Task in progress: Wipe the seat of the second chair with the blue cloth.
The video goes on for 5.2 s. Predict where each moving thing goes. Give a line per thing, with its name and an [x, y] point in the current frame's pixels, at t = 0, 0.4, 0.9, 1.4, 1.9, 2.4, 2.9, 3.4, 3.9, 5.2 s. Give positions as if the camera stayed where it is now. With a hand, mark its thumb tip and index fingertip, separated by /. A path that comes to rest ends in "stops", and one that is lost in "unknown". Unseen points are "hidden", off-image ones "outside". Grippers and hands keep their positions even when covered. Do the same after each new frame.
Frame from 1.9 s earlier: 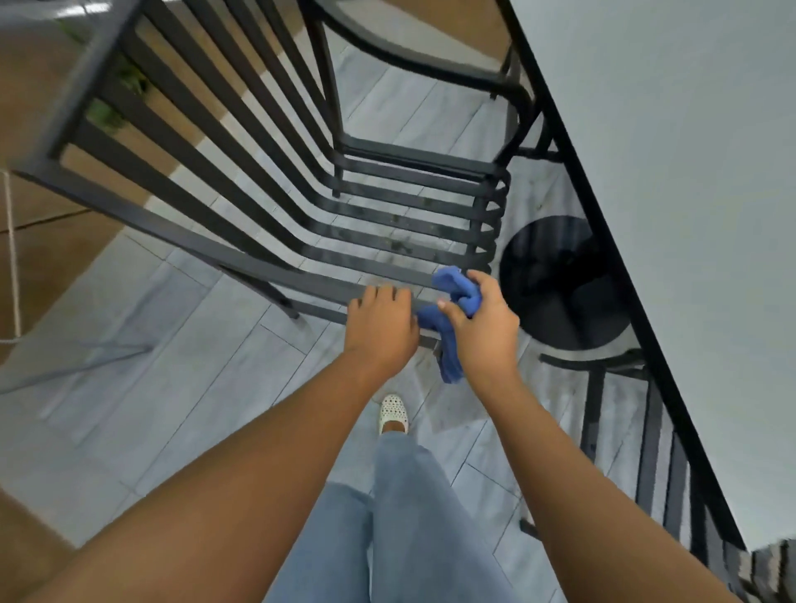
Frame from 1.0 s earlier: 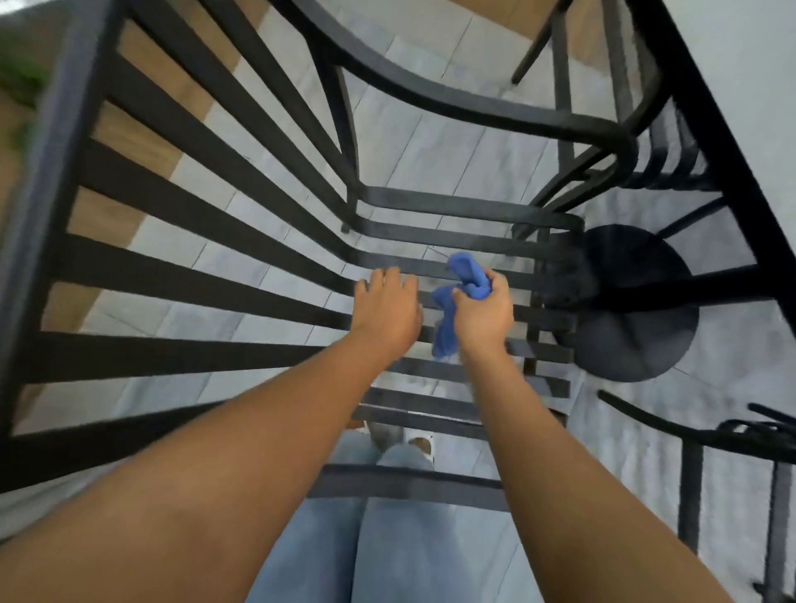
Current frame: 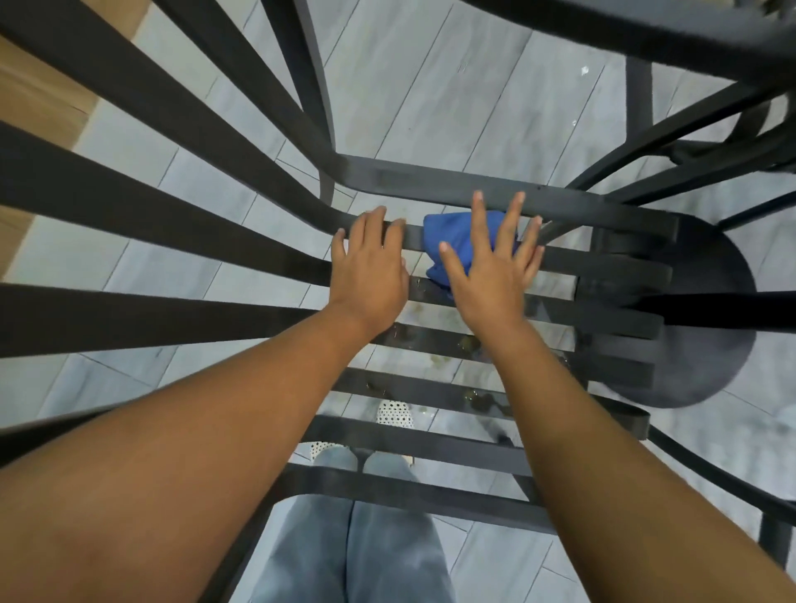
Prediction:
blue cloth: [463, 241] [426, 236] [432, 213] [508, 217] [575, 221] [619, 224] [608, 229] [419, 217] [490, 241] [512, 259]
left hand: [398, 255]/[396, 215] [379, 230]/[378, 175] [381, 218]/[377, 165] [419, 197]/[431, 157] [478, 202]/[481, 169] [495, 203]/[492, 178] [453, 197]/[449, 166] [367, 203]/[391, 144] [367, 215]/[387, 171] [409, 229]/[405, 204]
right hand: [446, 237]/[480, 191] [381, 237]/[405, 189] [415, 199]/[430, 153] [478, 211]/[509, 171] [554, 214]/[580, 183] [608, 207]/[639, 187] [598, 225]/[629, 197] [429, 227]/[428, 184] [459, 231]/[498, 197] [473, 268]/[505, 231]

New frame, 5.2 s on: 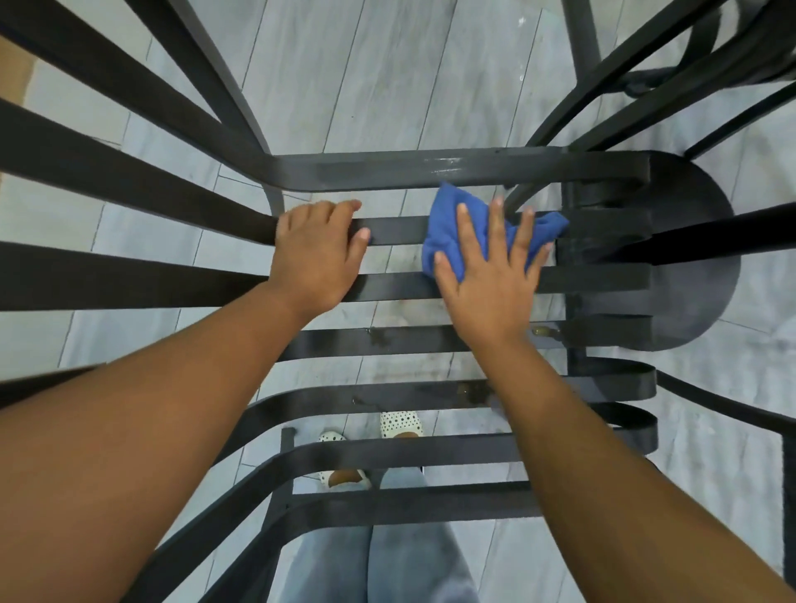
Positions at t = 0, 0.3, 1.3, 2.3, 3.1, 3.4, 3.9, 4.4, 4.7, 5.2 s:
blue cloth: [483, 234] [471, 238] [578, 226] [536, 289] [345, 316] [446, 323] [437, 336] [391, 348] [514, 340] [515, 337]
left hand: [363, 224]/[355, 196] [414, 232]/[409, 211] [476, 229]/[459, 205] [588, 317]/[581, 260] [390, 319]/[347, 262] [491, 335]/[459, 280] [458, 352]/[445, 324] [416, 379]/[411, 335] [552, 394]/[543, 348] [557, 380]/[552, 332]
right hand: [442, 251]/[469, 204] [415, 247]/[454, 195] [550, 222]/[582, 186] [579, 308]/[598, 260] [555, 321]/[559, 279] [532, 335]/[542, 286] [544, 306]/[568, 261] [542, 319]/[565, 272] [570, 329]/[577, 282] [589, 351]/[603, 307]

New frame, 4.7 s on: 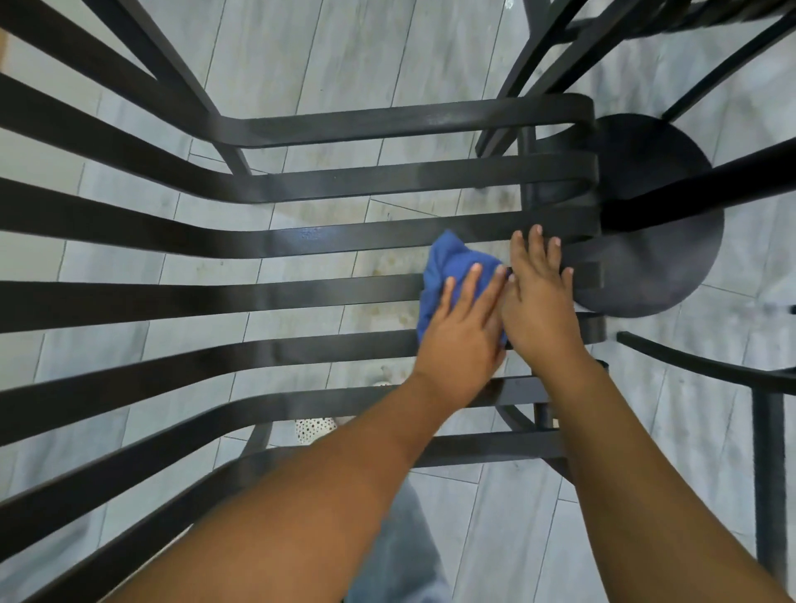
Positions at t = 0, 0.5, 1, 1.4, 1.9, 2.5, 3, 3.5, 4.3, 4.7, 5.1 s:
blue cloth: [460, 288] [460, 285] [311, 314] [315, 317] [338, 340] [409, 339] [401, 339] [523, 321] [528, 316] [499, 366] [440, 363]
left hand: [495, 338]/[491, 297] [499, 324]/[497, 279] [313, 307]/[319, 262] [242, 310]/[262, 280] [257, 314]/[269, 283] [291, 314]/[288, 275] [344, 316]/[338, 274] [423, 341]/[414, 314] [434, 348]/[419, 323] [405, 359]/[410, 322] [393, 345]/[393, 323]
right hand: [510, 272]/[518, 226] [527, 291]/[542, 248] [345, 333]/[341, 284] [311, 340]/[304, 344] [269, 372]/[290, 313] [351, 359]/[368, 294] [340, 353]/[363, 295] [480, 302]/[524, 270] [500, 300]/[536, 267] [445, 378]/[472, 317] [388, 426]/[394, 353]

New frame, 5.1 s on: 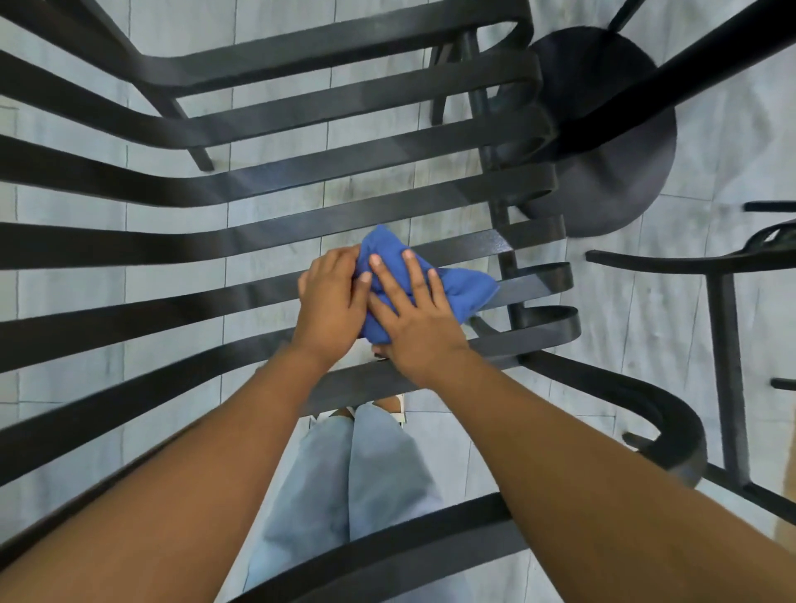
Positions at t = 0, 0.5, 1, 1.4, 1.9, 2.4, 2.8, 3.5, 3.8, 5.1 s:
blue cloth: [413, 286] [469, 273] [512, 262] [449, 282] [369, 309] [340, 312] [343, 366] [363, 350] [455, 328] [422, 339]
left hand: [364, 269]/[361, 253] [472, 278]/[441, 228] [541, 294]/[527, 230] [456, 318]/[459, 264] [375, 337]/[351, 275] [352, 342]/[342, 279] [332, 383]/[349, 342] [394, 382]/[386, 320] [483, 360]/[477, 303] [370, 329]/[350, 308]
right hand: [372, 352]/[368, 282] [445, 324]/[417, 256] [530, 222]/[515, 196] [490, 275]/[478, 220] [438, 311]/[456, 225] [445, 311]/[454, 224] [444, 313]/[453, 224] [445, 313]/[452, 223] [482, 278]/[460, 221] [429, 388]/[405, 307]

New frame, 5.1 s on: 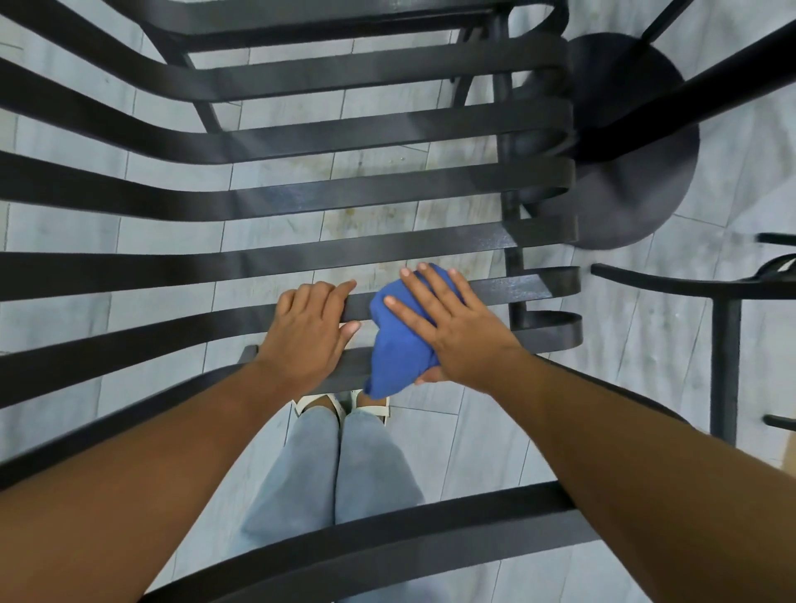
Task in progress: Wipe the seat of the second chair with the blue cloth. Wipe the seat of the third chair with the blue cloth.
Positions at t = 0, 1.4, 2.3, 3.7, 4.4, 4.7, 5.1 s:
blue cloth: [410, 328] [472, 326] hidden [134, 304] outside outside outside
left hand: [357, 311]/[340, 288] [370, 305]/[379, 271] [254, 260]/[263, 238] [47, 226]/[122, 175] outside outside outside
right hand: [412, 380]/[397, 293] [428, 356]/[464, 269] [291, 353]/[278, 308] [173, 248]/[260, 231] outside outside outside

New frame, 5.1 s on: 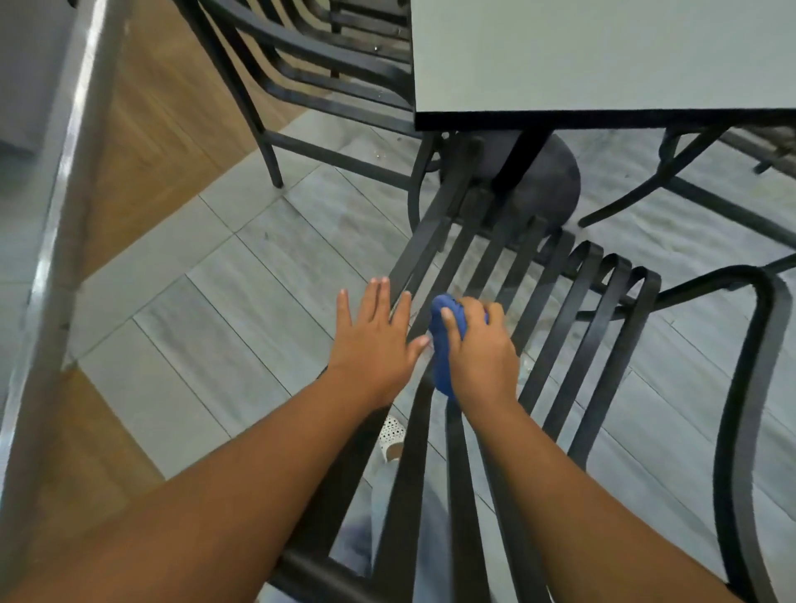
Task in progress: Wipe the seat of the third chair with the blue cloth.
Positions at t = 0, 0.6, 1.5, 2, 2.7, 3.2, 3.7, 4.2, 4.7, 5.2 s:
blue cloth: [448, 341] [356, 260] [284, 83] outside outside outside outside outside [393, 1] [417, 3]
left hand: [426, 328]/[408, 280] [338, 263]/[337, 223] [273, 58]/[274, 72] outside outside outside outside outside outside outside
right hand: [448, 308]/[461, 295] [353, 244]/[389, 207] [291, 50]/[323, 39] outside outside outside outside outside [385, 1]/outside [402, 3]/outside

